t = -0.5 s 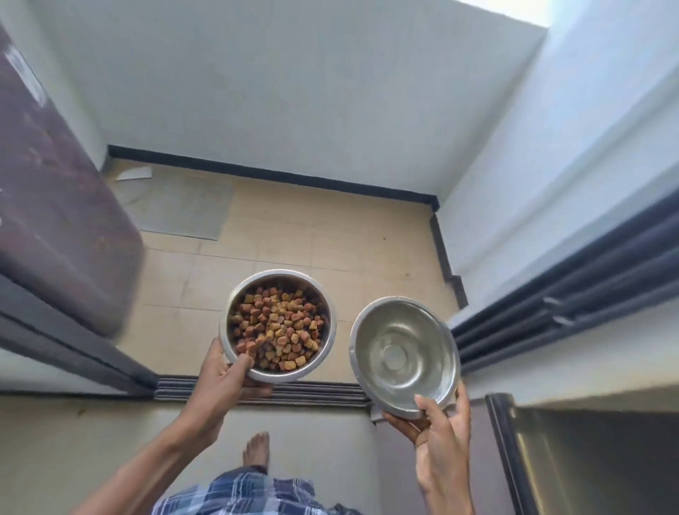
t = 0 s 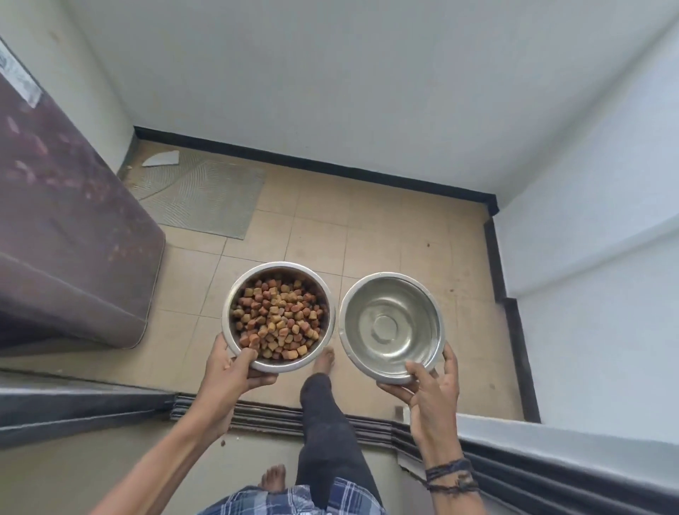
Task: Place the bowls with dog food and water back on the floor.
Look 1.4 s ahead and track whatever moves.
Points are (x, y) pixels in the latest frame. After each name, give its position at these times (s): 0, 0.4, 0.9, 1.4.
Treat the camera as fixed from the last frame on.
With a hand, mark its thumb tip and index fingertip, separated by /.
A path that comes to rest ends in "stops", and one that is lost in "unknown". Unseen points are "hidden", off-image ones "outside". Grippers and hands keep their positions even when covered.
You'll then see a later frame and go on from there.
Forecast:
steel bowl of dog kibble: (278, 316) (298, 245) (301, 272) (298, 284)
steel bowl of water: (392, 327) (369, 262) (347, 281) (339, 293)
left hand: (255, 350)/(249, 326) (289, 265)/(281, 252) (295, 284)/(291, 277) (294, 296)/(289, 288)
right hand: (406, 367)/(438, 337) (378, 282)/(401, 268) (351, 294)/(365, 286) (343, 304)/(355, 297)

